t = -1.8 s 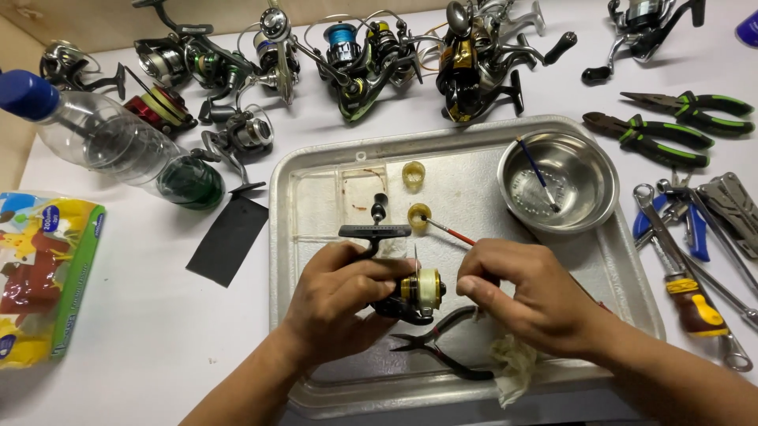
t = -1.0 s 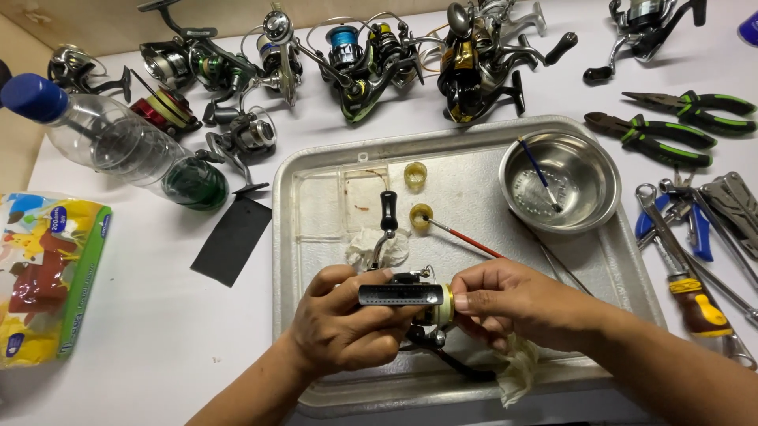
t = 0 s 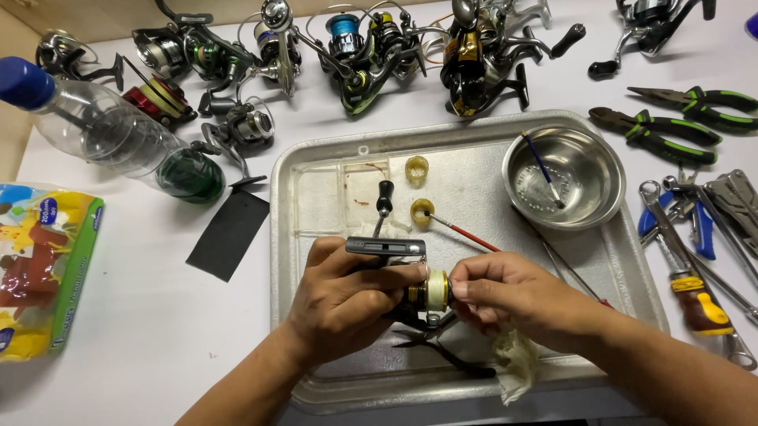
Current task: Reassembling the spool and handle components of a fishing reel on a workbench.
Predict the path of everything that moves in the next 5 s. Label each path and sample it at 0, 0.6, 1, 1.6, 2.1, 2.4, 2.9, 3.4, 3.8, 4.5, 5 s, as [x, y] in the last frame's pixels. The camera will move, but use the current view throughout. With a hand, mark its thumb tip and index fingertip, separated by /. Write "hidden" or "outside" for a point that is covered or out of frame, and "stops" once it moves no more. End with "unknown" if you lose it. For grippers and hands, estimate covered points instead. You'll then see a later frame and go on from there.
left hand: [406, 291]/[382, 307] [415, 312]/[390, 295] [418, 306]/[388, 289] [416, 306]/[386, 288] [414, 304]/[385, 286] [419, 312]/[386, 289] [409, 291]/[382, 307] [403, 283]/[377, 316] [412, 307]/[389, 301] [413, 302]/[390, 305] [407, 305]/[388, 298]
right hand: [452, 292]/[460, 308] [456, 300]/[460, 297] [452, 294]/[457, 295] [454, 296]/[464, 297] [449, 295]/[454, 287] [462, 299]/[460, 295] [449, 295]/[455, 302] [453, 296]/[461, 303] [452, 300]/[463, 304] [454, 285]/[465, 306] [459, 287]/[466, 298]

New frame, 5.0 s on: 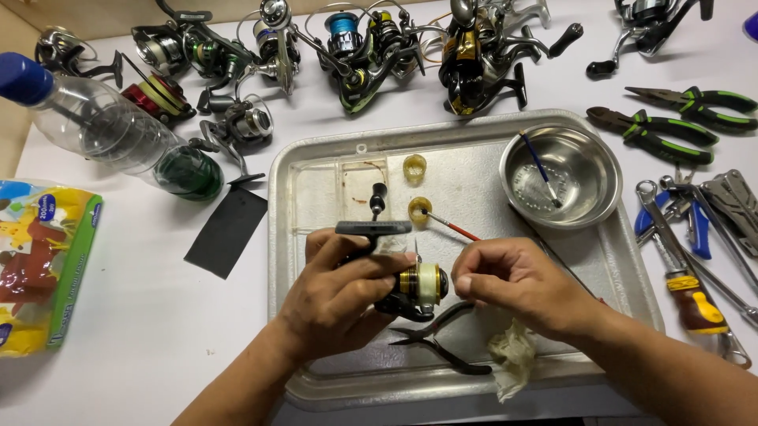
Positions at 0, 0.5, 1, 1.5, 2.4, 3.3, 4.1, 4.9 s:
black spinning reel body: [388, 298] [398, 306] [387, 305] [397, 305] [383, 298] [363, 282] [343, 286] [346, 293]
gold spool with pale line: [425, 283] [435, 291] [430, 300] [433, 291] [424, 291] [412, 280] [391, 298] [395, 304]
black drag knob: [443, 283] [450, 292] [447, 303] [449, 292] [450, 293] [493, 267] [475, 186] [457, 168]
left hand: [403, 302]/[384, 295] [398, 294]/[374, 321] [413, 324]/[390, 293] [399, 295]/[379, 309] [409, 313]/[388, 288] [394, 306]/[362, 271] [362, 323]/[345, 275] [363, 326]/[353, 279]
right hand: [455, 285]/[462, 296] [449, 294]/[453, 304] [461, 307]/[462, 300] [448, 290]/[462, 313] [459, 300]/[469, 291] [503, 268]/[495, 277] [479, 190]/[489, 180] [456, 166]/[472, 155]

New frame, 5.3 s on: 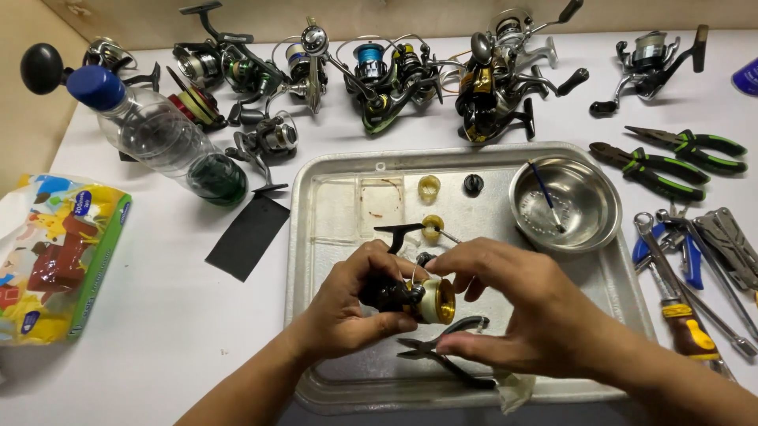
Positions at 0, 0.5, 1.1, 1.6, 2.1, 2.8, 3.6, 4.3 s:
gold spool with pale line: [436, 301] [447, 291] [529, 188] [487, 206] [501, 232] [497, 303] [484, 340] [487, 352]
left hand: [413, 325]/[397, 281] [412, 292]/[400, 278] [381, 277]/[383, 271] [370, 269]/[378, 266] [371, 271]/[378, 271] [372, 269]/[376, 268] [374, 272]/[378, 269] [376, 274]/[377, 270]
right hand: [440, 349]/[435, 276] [443, 318]/[441, 273] [553, 196]/[529, 179] [491, 229]/[492, 196] [509, 253]/[507, 203] [518, 318]/[496, 281] [499, 359]/[472, 325] [489, 360]/[479, 343]

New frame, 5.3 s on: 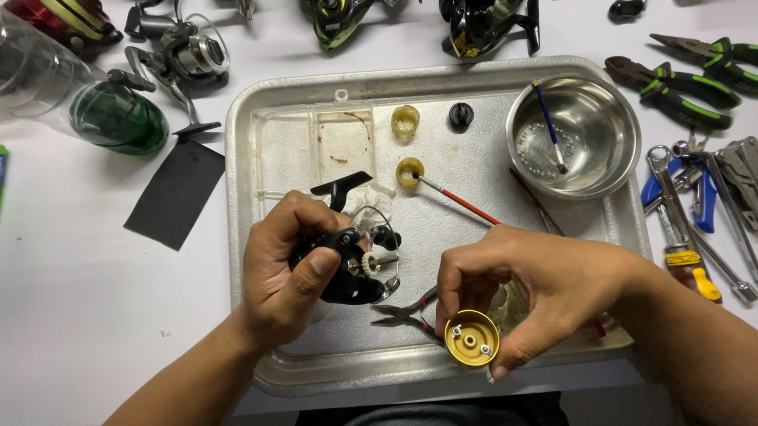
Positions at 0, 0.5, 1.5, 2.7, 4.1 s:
black spinning reel body: [341, 269] [342, 268] [341, 267] [327, 267] [370, 288]
gold spool with pale line: [471, 338] [469, 338] [473, 280] [454, 138] [450, 134]
left hand: [330, 253]/[335, 242] [331, 253]/[337, 240] [364, 266]/[350, 255] [341, 264]/[333, 253] [385, 300]/[364, 279]
right hand: [492, 381]/[455, 323] [495, 383]/[459, 318] [485, 323]/[453, 264] [483, 142]/[471, 125] [407, 300]/[414, 276]

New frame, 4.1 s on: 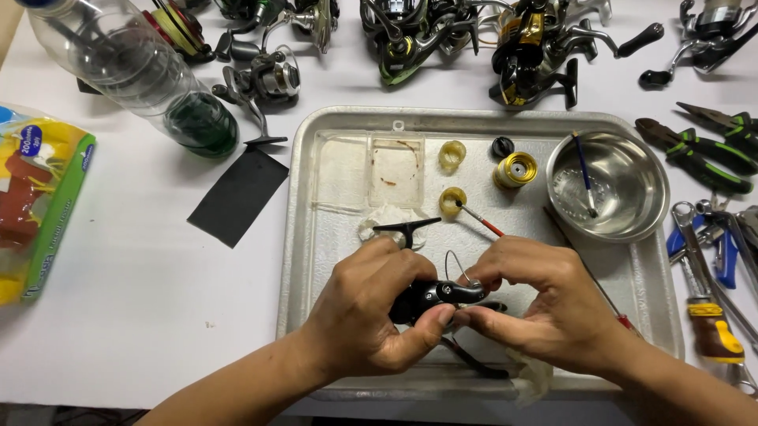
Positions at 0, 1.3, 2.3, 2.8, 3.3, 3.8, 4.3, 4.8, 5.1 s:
black spinning reel body: [426, 298] [432, 307] [432, 311] [434, 313] [434, 314] [432, 312] [437, 304] stops
left hand: [447, 308]/[426, 288] [457, 318]/[431, 295] [457, 323]/[432, 301] [459, 326]/[432, 302] [459, 326]/[431, 304] [458, 323]/[431, 299] [467, 332]/[439, 274] stops
right hand: [457, 314]/[463, 293] [463, 318]/[474, 305] [458, 324]/[479, 314] [460, 325]/[476, 313] [459, 326]/[480, 315] [458, 328]/[468, 303] [468, 311]/[475, 291] [472, 310]/[491, 310] [470, 316]/[501, 314]

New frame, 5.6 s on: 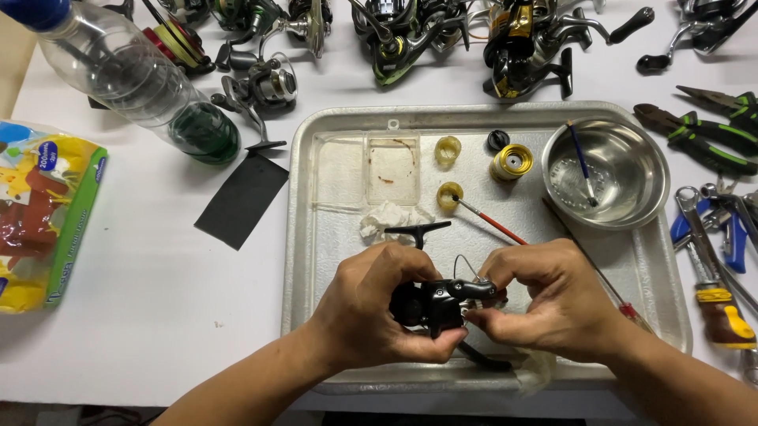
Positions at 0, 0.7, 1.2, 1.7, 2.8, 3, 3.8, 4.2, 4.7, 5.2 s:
right hand: [468, 313]/[499, 313] [465, 317]/[498, 314] [466, 315]/[501, 311] [465, 314]/[500, 312] [462, 310]/[477, 302] [462, 315]/[488, 310] [462, 316]/[498, 314] stops

